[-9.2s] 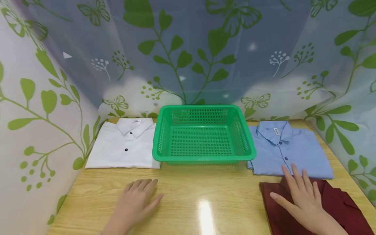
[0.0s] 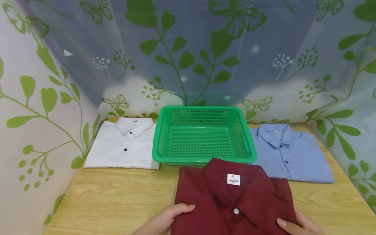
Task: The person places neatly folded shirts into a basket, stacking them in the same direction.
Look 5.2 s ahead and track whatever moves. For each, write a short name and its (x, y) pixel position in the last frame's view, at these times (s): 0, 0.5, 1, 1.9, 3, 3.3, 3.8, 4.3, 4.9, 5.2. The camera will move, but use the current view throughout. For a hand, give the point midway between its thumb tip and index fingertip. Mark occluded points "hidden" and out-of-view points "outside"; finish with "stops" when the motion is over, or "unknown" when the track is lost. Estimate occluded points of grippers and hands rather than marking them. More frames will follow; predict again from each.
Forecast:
maroon folded shirt: (235, 212) (216, 203) (214, 196) (213, 163) (207, 135) (206, 134) (205, 135) stops
left hand: (198, 204) (180, 189) (178, 178) (180, 147) (180, 122) (182, 123) (180, 127) (178, 124) (183, 121) (183, 126)

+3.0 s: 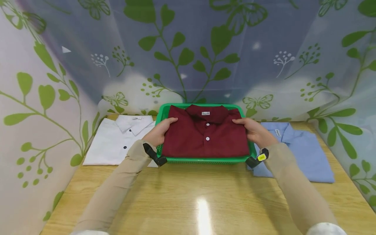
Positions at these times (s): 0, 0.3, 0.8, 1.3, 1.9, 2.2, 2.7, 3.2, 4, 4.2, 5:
left hand: (180, 120) (181, 121) (180, 126) (178, 122) (182, 119) (182, 124) (184, 125) (185, 127) (185, 136) (185, 136) (192, 137)
right hand: (228, 121) (226, 120) (225, 120) (229, 120) (225, 119) (221, 128) (218, 130) (217, 134) (221, 137) (222, 137) (232, 136)

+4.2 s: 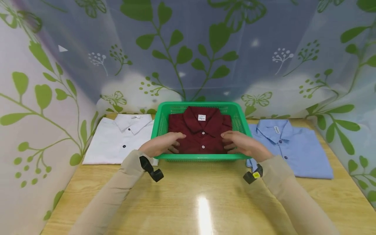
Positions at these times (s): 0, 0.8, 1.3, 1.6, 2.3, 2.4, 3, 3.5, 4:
left hand: (184, 134) (191, 136) (213, 155) (231, 164) (266, 175) (268, 176) (263, 171) (260, 170) (257, 169)
right hand: (221, 135) (231, 134) (262, 141) (288, 144) (335, 153) (337, 155) (333, 160) (330, 160) (318, 164)

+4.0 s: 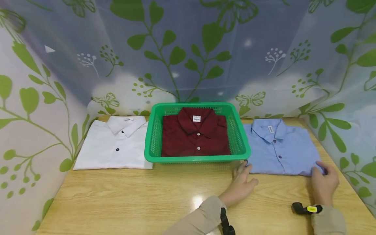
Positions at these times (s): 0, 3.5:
light blue folded shirt: (282, 149) (291, 192)
left hand: (252, 169) (242, 167)
right hand: (311, 163) (324, 180)

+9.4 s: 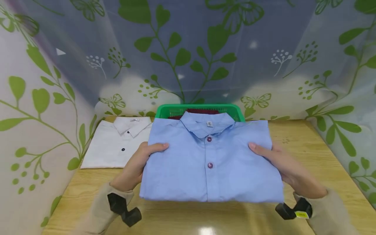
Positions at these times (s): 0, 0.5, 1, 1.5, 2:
light blue folded shirt: (210, 159) (207, 131) (204, 134) (202, 135) (201, 136)
left hand: (171, 143) (174, 121) (177, 121) (174, 124) (170, 118)
right hand: (245, 143) (235, 119) (227, 121) (227, 124) (231, 120)

